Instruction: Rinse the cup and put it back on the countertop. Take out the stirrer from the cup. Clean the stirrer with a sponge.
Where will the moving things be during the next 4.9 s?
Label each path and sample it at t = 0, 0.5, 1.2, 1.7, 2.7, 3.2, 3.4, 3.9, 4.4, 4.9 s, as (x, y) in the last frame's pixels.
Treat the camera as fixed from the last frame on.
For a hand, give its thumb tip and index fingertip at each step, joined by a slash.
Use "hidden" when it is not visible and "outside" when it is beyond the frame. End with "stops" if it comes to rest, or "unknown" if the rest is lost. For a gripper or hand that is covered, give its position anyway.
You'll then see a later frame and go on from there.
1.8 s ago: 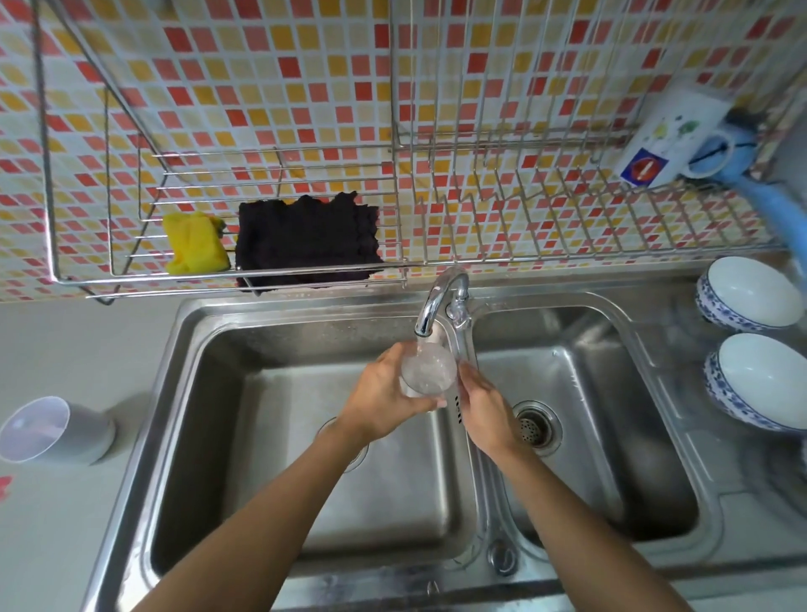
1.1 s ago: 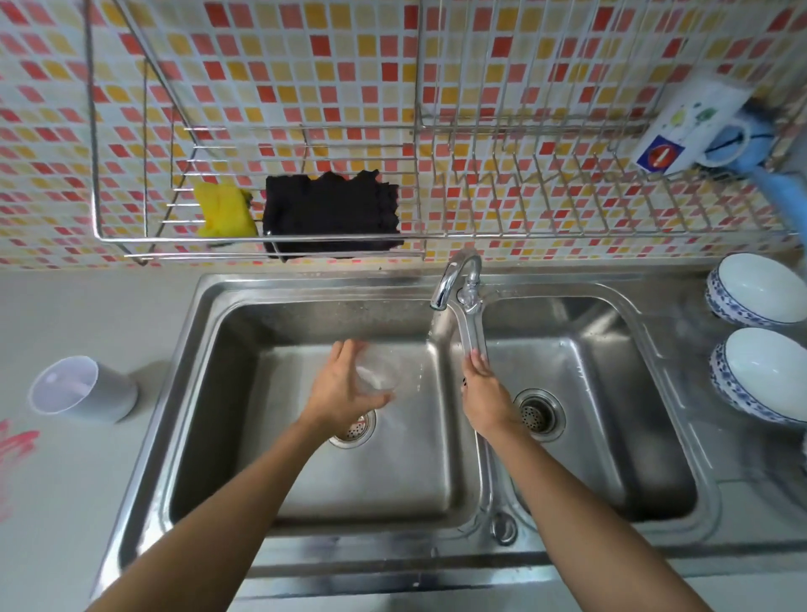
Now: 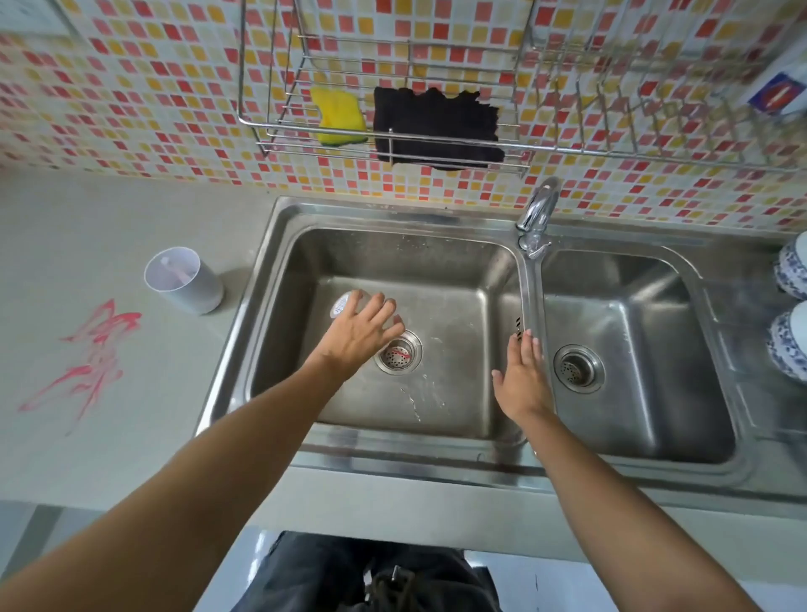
clear plastic cup: (351, 310) (258, 335) (160, 347) stops
small white stirrer stick: (178, 270) (178, 270) (178, 270) (173, 272) (155, 262) (229, 247) (272, 253) (308, 230) (312, 226) (316, 220)
left hand: (352, 342)/(390, 318) (280, 352)/(238, 316) (117, 296)/(116, 277) (159, 259)/(178, 257) (134, 236)/(147, 234) (214, 227)/(220, 229) (257, 227)/(261, 230) (292, 201)/(292, 202) (296, 194)/(298, 195) (296, 190)/(298, 195)
right hand: (500, 367)/(521, 332) (388, 373)/(410, 336) (196, 314)/(230, 272) (152, 297)/(190, 240) (170, 308)/(197, 236) (286, 285)/(316, 232) (337, 279)/(364, 228) (375, 157)/(376, 112) (361, 132)/(364, 84) (322, 97)/(333, 63)

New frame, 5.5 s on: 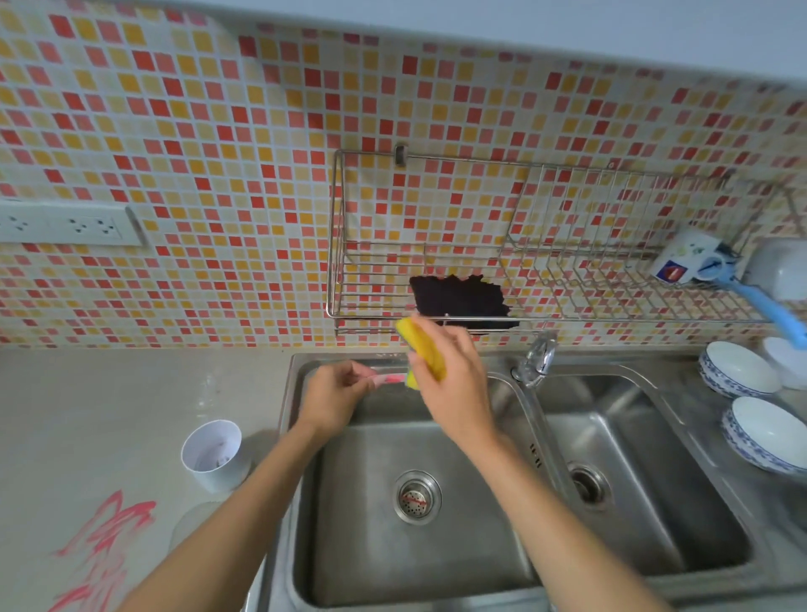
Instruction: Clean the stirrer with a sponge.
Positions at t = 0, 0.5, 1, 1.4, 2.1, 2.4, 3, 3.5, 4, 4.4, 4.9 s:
small white stirrer stick: (390, 379) (435, 387) (424, 394) (429, 401) (423, 394) (421, 394) (420, 390) (432, 397) (438, 402) (453, 402) (474, 405)
yellow and green sponge: (421, 350) (455, 390) (447, 394) (436, 391) (441, 394) (441, 393) (441, 390) (441, 397) (446, 395) (470, 397) (490, 406)
left hand: (383, 379)/(376, 383) (425, 388)/(422, 390) (423, 393)/(425, 397) (437, 409)/(431, 396) (427, 395)/(424, 395) (425, 396)/(424, 397) (422, 390)/(423, 392) (421, 384)/(424, 395) (435, 402)/(430, 397) (436, 389)/(439, 409) (464, 390)/(472, 408)
right hand: (416, 354)/(415, 315) (451, 396)/(449, 362) (438, 409)/(441, 374) (444, 414)/(440, 394) (444, 410)/(437, 379) (446, 413)/(435, 383) (447, 408)/(431, 382) (438, 408)/(437, 378) (452, 408)/(443, 388) (473, 407)/(469, 381) (493, 417)/(487, 394)

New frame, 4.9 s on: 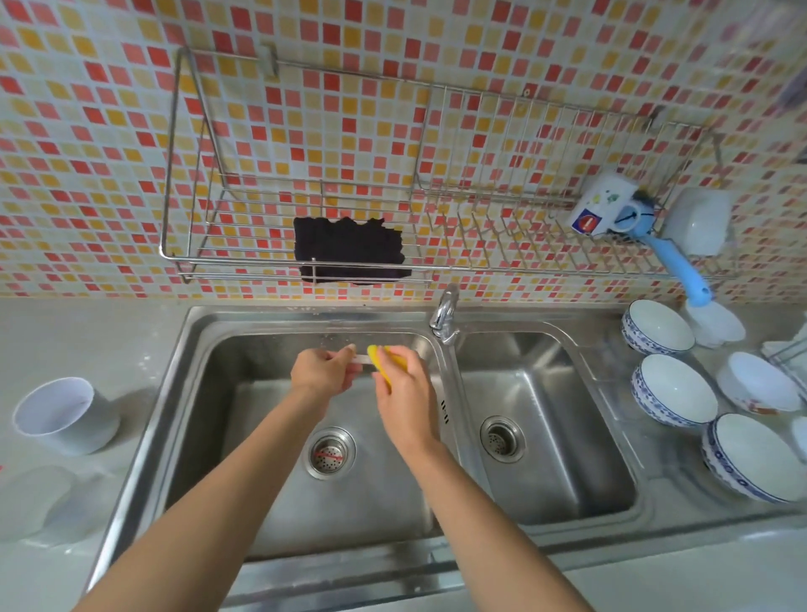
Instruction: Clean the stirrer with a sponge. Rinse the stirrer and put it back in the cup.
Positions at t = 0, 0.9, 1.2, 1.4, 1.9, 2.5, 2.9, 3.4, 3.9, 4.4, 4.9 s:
small white stirrer stick: (361, 360) (429, 344) (433, 346) (428, 341) (422, 345) (372, 367) (311, 370) (320, 371) (327, 377) (334, 382) (313, 428)
yellow and green sponge: (382, 361) (441, 347) (440, 347) (455, 350) (460, 371) (422, 381) (426, 380) (439, 382) (446, 348) (426, 382) (404, 409)
left hand: (352, 344)/(356, 363) (419, 345)/(418, 339) (426, 348)/(421, 346) (429, 347)/(427, 346) (427, 347)/(427, 340) (366, 354)/(367, 346) (311, 366)/(311, 358) (321, 363)/(320, 357) (342, 358)/(339, 356) (339, 382)/(332, 380) (318, 423)/(314, 418)
right hand: (378, 372)/(374, 348) (446, 353)/(455, 320) (443, 353)/(451, 319) (456, 354)/(468, 324) (461, 370)/(470, 342) (410, 364)/(414, 359) (419, 360)/(410, 366) (433, 356)/(423, 362) (445, 319)/(438, 319) (420, 383)/(416, 383) (405, 417)/(402, 413)

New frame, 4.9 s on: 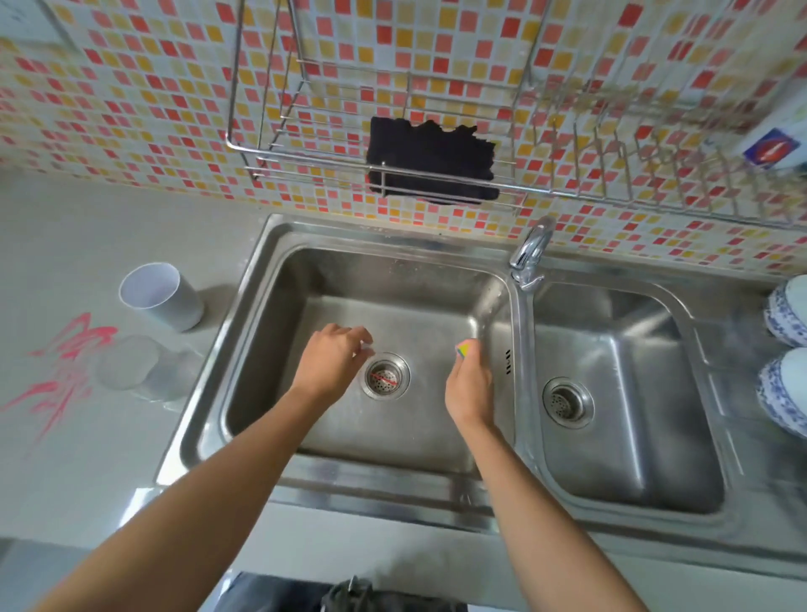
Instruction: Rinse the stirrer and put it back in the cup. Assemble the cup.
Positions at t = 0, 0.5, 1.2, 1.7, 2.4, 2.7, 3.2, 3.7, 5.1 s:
white plastic cup cover: (161, 297) (161, 297) (161, 297) (161, 297) (163, 297) (168, 292) (197, 342) (107, 342) (135, 345)
small white stirrer stick: (366, 351) (297, 275) (156, 236) (124, 281) (150, 289) (161, 284) (168, 342) hidden hidden
yellow and green sponge: (463, 351) (364, 234) (299, 125) (313, 129) stops
left hand: (371, 347)/(368, 341) (284, 249)/(276, 252) (145, 217)/(144, 219) (113, 269)/(111, 271) (148, 279)/(152, 274) (84, 296)/(104, 269) (139, 390)/(129, 341) (149, 383)/(143, 336) (61, 327)/(47, 287)
right hand: (462, 359)/(459, 355) (357, 186)/(373, 174) (286, 108)/(300, 119) (169, 280)/(182, 246) (137, 326)/(166, 273) (147, 326)/(180, 275) (196, 377)/(196, 316) (109, 364)/(77, 302) (150, 312)/(191, 277)

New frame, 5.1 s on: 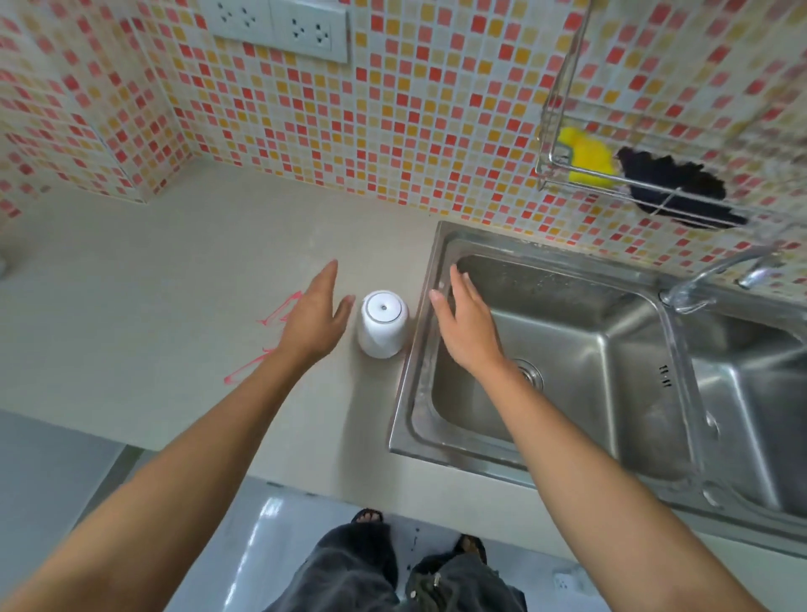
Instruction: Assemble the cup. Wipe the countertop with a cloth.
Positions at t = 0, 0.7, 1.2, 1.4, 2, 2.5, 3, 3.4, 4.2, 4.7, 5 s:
white plastic cup cover: (382, 323) (382, 323) (382, 323) (382, 323) (382, 323) (386, 316) (296, 261) (200, 261) (177, 232) (182, 227) (181, 223)
black cloth: (677, 189) (677, 189) (675, 181) (669, 185) (563, 232) (416, 363) (404, 346) (301, 389) (340, 276) (353, 250) (255, 354)
left hand: (349, 296)/(332, 261) (651, 196)/(635, 138) (654, 199)/(632, 137) (654, 200)/(627, 138) (444, 289)/(408, 241) (404, 350)/(376, 294) (325, 291)/(285, 241) (231, 286)/(191, 243) (203, 255)/(169, 215) (207, 249)/(175, 212) (204, 243)/(173, 209)
right hand: (435, 291)/(455, 265) (703, 161)/(735, 128) (650, 183)/(657, 177) (686, 167)/(681, 172) (598, 224)/(581, 205) (414, 364)/(416, 360) (365, 351)/(368, 326) (266, 406)/(261, 376) (306, 266)/(320, 248) (317, 242)/(332, 227) (219, 348)/(237, 318)

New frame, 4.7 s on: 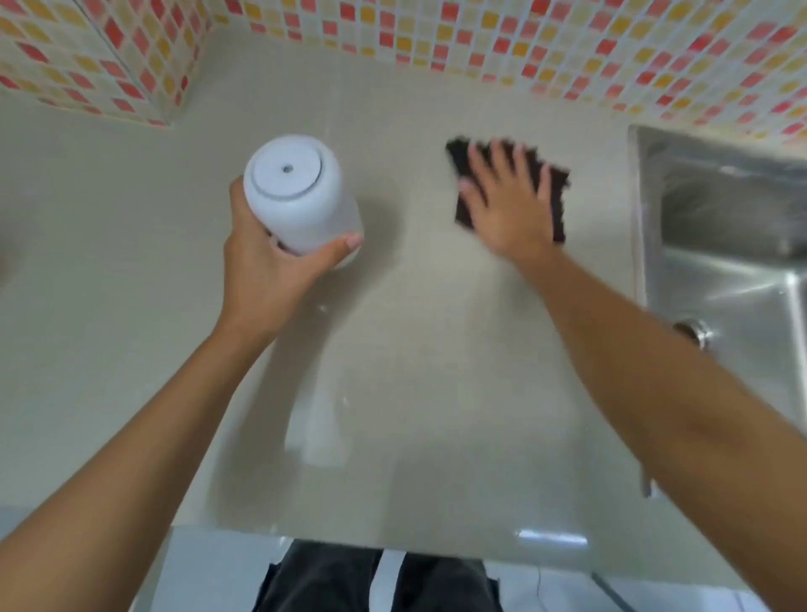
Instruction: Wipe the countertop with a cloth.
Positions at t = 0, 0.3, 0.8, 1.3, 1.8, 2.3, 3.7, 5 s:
white plastic cup cover: (301, 196) (293, 187) (280, 198) (282, 152) (327, 165) (250, 143) (393, 157) (362, 145)
black cloth: (509, 192) (427, 384) (507, 158) (527, 266) (461, 419) (423, 174) (586, 217) (495, 208)
left hand: (353, 237)/(273, 162) (346, 225)/(264, 156) (331, 237)/(261, 176) (337, 199)/(261, 132) (370, 203)/(295, 140) (312, 182)/(220, 123) (429, 202)/(356, 133) (406, 199)/(323, 109)
right hand: (468, 185)/(477, 155) (380, 387)/(391, 334) (473, 144)/(485, 117) (484, 258)/(493, 222) (411, 428)/(420, 369) (381, 158)/(402, 130) (545, 194)/(574, 171) (455, 187)/(479, 158)

